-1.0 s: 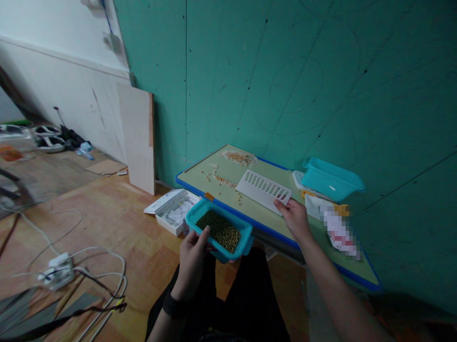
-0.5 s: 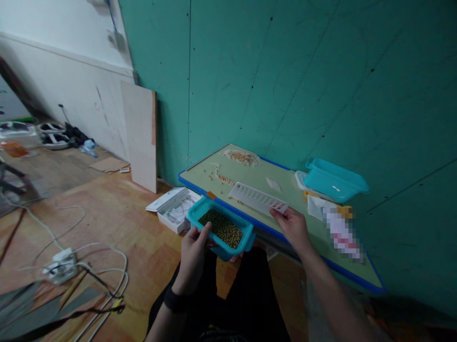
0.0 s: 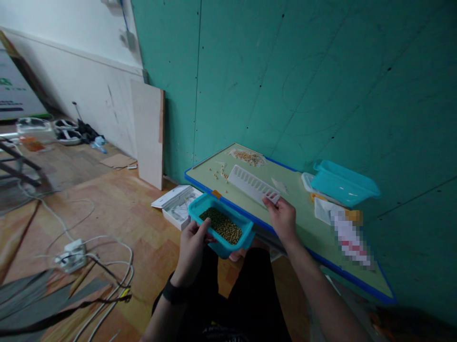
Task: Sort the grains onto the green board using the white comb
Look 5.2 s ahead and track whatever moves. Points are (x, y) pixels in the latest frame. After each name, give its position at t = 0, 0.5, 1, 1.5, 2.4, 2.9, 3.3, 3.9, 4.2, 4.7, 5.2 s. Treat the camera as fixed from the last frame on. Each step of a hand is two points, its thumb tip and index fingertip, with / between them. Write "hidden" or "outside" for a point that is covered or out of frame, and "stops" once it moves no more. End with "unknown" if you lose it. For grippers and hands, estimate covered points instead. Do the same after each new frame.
white slotted plastic comb: (253, 186) (244, 183) (249, 181) (243, 182) (230, 178) (224, 188) (227, 167) (218, 168) (208, 175) (242, 171) (266, 180)
teal tub of beans: (221, 225) (205, 215) (207, 215) (206, 215) (201, 210) (202, 211) (189, 204) (184, 200) (182, 197) (191, 209) (223, 226)
left hand: (211, 219)/(207, 229) (197, 210)/(193, 217) (199, 210)/(195, 218) (199, 209)/(194, 216) (193, 204)/(188, 211) (193, 203)/(187, 210) (180, 198)/(175, 203) (172, 192)/(168, 197) (170, 189)/(166, 193) (177, 202)/(173, 208) (213, 222)/(209, 230)
right hand: (263, 198)/(262, 197) (255, 192)/(254, 191) (257, 191)/(256, 190) (253, 192)/(252, 190) (240, 186)/(239, 184) (235, 199)/(233, 199) (234, 177)/(234, 179) (226, 177)/(225, 178) (218, 184)/(217, 185) (251, 181)/(251, 181) (274, 188)/(275, 186)

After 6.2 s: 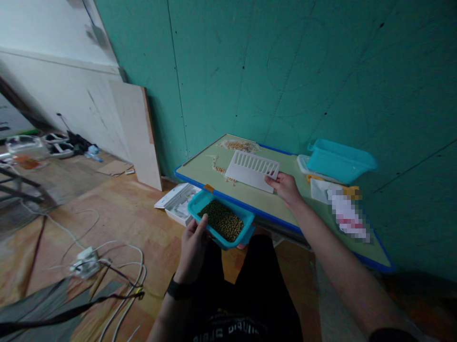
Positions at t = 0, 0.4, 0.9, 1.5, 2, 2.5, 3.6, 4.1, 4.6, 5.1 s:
white slotted plastic comb: (252, 171) (251, 170) (252, 171) (251, 171) (249, 173) (245, 177) (245, 176) (286, 190) (269, 211) (248, 192)
left hand: (208, 217)/(209, 220) (209, 217)/(209, 218) (208, 217)/(209, 220) (208, 217)/(209, 220) (208, 217)/(209, 220) (208, 214)/(206, 222) (208, 214)/(207, 222) (210, 215)/(208, 225) (211, 214)/(208, 225) (202, 210)/(200, 218)
right hand: (263, 177)/(263, 176) (262, 177)/(262, 177) (263, 177)/(263, 176) (262, 178)/(262, 177) (260, 179)/(260, 177) (258, 182)/(258, 180) (258, 182)/(257, 181) (295, 200)/(295, 199) (280, 226)/(276, 221) (259, 205)/(257, 201)

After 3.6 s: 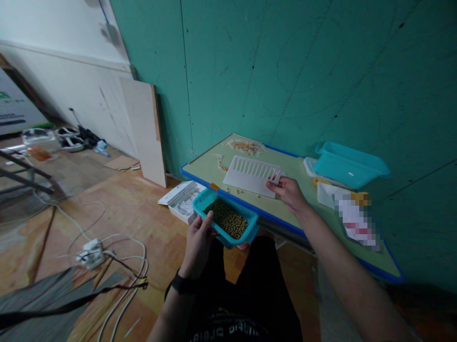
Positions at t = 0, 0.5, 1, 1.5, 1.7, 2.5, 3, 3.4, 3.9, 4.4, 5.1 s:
white slotted plastic comb: (252, 177) (294, 192) (275, 212) (254, 192) (241, 193) (244, 165) (236, 165) (233, 165) (229, 167) (235, 174) (241, 184)
teal tub of beans: (226, 218) (226, 218) (227, 217) (221, 216) (220, 214) (221, 216) (220, 216) (217, 215) (214, 213) (210, 210) (210, 211)
left hand: (214, 213)/(212, 221) (216, 214)/(213, 223) (217, 213)/(213, 223) (208, 208)/(205, 216) (207, 207)/(205, 214) (209, 211)/(208, 219) (206, 211)/(205, 221) (204, 211)/(203, 219) (202, 205)/(199, 212) (199, 202)/(196, 210) (199, 203)/(196, 209)
right hand: (265, 183)/(264, 182) (302, 203)/(301, 202) (287, 228)/(283, 223) (266, 206)/(264, 202) (255, 206)/(251, 204) (254, 172)/(254, 172) (245, 170)/(246, 171) (242, 171)/(242, 172) (238, 173)/(239, 173) (245, 181)/(245, 181) (252, 192)/(252, 191)

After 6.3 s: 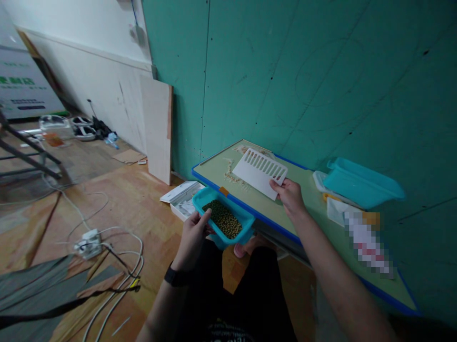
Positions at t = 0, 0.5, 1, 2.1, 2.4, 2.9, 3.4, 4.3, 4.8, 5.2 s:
white slotted plastic comb: (260, 173) (246, 169) (244, 170) (235, 173) (236, 175) (239, 180) (250, 175) (258, 190) (266, 174) (260, 175)
teal tub of beans: (224, 219) (223, 218) (223, 218) (218, 216) (215, 213) (215, 212) (219, 216) stops
left hand: (213, 210)/(209, 218) (211, 210)/(209, 218) (210, 210)/(210, 216) (207, 207)/(203, 212) (205, 205)/(202, 211) (206, 204)/(202, 210) (209, 207)/(204, 216) (210, 212)/(207, 219) stops
right hand: (268, 181)/(269, 180) (253, 176)/(255, 175) (251, 175)/(254, 176) (243, 178)/(246, 179) (245, 181)/(247, 180) (248, 186)/(251, 187) (255, 185)/(257, 184) (270, 204)/(267, 201) (271, 181)/(274, 180) (265, 180)/(271, 181)

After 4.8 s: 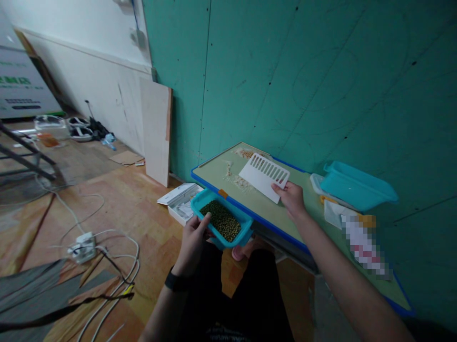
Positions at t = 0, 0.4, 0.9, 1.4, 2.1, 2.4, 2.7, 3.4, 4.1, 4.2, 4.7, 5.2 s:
white slotted plastic comb: (264, 177) (259, 178) (255, 178) (252, 177) (247, 178) (246, 179) (242, 179) (260, 179) (259, 184) (259, 184) (255, 187) (253, 188)
right hand: (269, 184)/(272, 182) (264, 183)/(270, 183) (261, 183)/(265, 182) (258, 182)/(262, 181) (257, 184)/(259, 183) (254, 185)/(258, 184) (251, 186)/(255, 185) (269, 187)/(272, 185) (269, 191)/(272, 190) (268, 191)/(271, 191) (266, 194)/(269, 193) (265, 195)/(267, 194)

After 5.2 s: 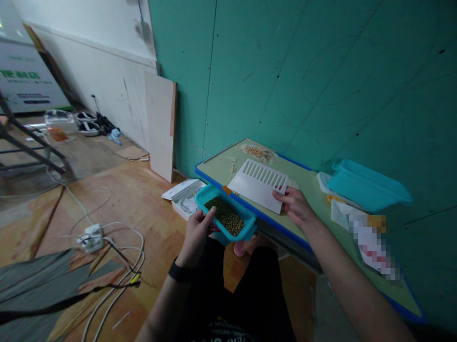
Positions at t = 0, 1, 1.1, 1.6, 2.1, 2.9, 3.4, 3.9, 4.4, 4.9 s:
white slotted plastic comb: (258, 185) (214, 178) (213, 178) (242, 184) (276, 166) (241, 158) (237, 159) (236, 159) (231, 160) (259, 166)
teal tub of beans: (226, 215) (221, 215) (221, 214) (225, 215) (225, 215) (215, 210) (209, 205) stops
left hand: (217, 208)/(212, 218) (217, 208)/(211, 219) (217, 209)/(211, 218) (216, 209)/(210, 218) (215, 210)/(211, 218) (204, 205)/(202, 210) (198, 198)/(194, 202) stops
right hand: (271, 193)/(272, 192) (228, 196)/(221, 188) (229, 196)/(221, 187) (261, 200)/(252, 192) (281, 180)/(281, 183) (247, 166)/(247, 167) (243, 166)/(244, 167) (243, 166)/(244, 167) (239, 166)/(240, 167) (265, 176)/(265, 176)

